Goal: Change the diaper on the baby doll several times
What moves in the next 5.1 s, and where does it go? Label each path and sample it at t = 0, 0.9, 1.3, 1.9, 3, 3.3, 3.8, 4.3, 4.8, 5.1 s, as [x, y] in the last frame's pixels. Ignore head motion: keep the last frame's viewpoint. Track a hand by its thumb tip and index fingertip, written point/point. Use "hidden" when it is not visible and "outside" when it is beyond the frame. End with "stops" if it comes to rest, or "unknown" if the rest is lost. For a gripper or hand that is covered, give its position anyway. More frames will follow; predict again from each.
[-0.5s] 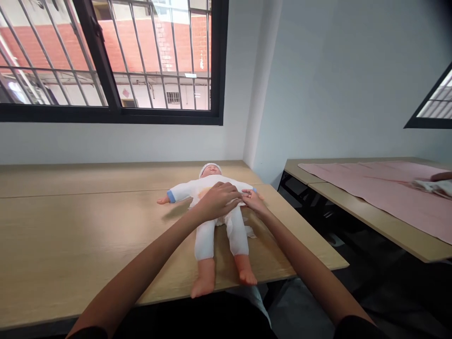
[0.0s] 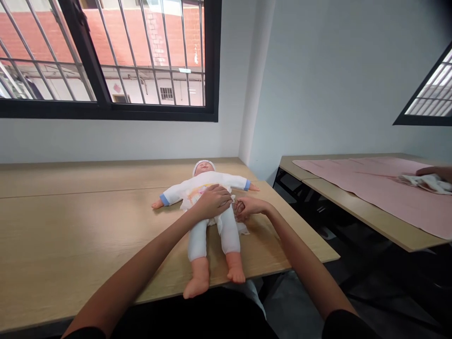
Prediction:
left hand: [231, 201]/[233, 204] [230, 202]/[232, 205] [244, 214]/[238, 202] [240, 215]/[242, 213] [240, 200]/[233, 202] [237, 201]/[232, 202] [231, 192]/[229, 196] [228, 189]/[234, 185] [231, 200]/[232, 184] [237, 201]/[230, 185]
right hand: [237, 221]/[235, 210] [234, 208]/[231, 201] [234, 197]/[232, 194] [233, 196]/[235, 195] [244, 205]/[235, 191] [243, 203]/[234, 187] [238, 202]/[235, 173] [235, 197]/[230, 179] [232, 193]/[230, 182] [234, 189]/[235, 176]

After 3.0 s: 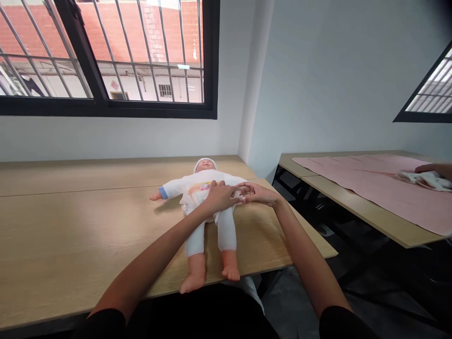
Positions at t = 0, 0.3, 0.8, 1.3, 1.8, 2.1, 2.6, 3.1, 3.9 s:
left hand: [240, 198]/[232, 200] [237, 199]/[232, 200] [231, 190]/[228, 195] [227, 187]/[233, 183] [230, 199]/[231, 182] [236, 199]/[230, 184] [244, 210]/[234, 205] [233, 199]/[227, 199] [245, 224]/[236, 210]
right hand: [243, 203]/[234, 189] [242, 201]/[233, 185] [237, 200]/[235, 171] [234, 195]/[229, 177] [232, 191]/[229, 180] [234, 187]/[234, 174] [232, 189]/[237, 184] [232, 186]/[235, 184] [225, 190]/[224, 185]

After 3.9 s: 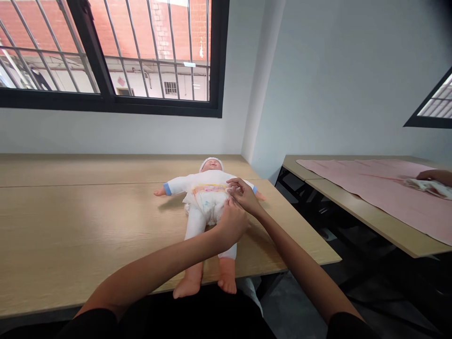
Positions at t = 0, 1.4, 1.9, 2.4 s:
left hand: [246, 225]/[237, 210] [242, 205]/[239, 203] [298, 297]/[289, 286] [314, 310]/[293, 296]
right hand: [228, 190]/[227, 185] [248, 172]/[242, 180] [386, 104]/[363, 101] [385, 181]/[416, 185]

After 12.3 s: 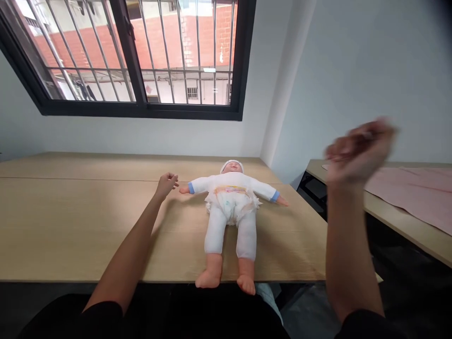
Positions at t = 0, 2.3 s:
right hand: [394, 123]/[357, 138] [248, 183]/[251, 197]

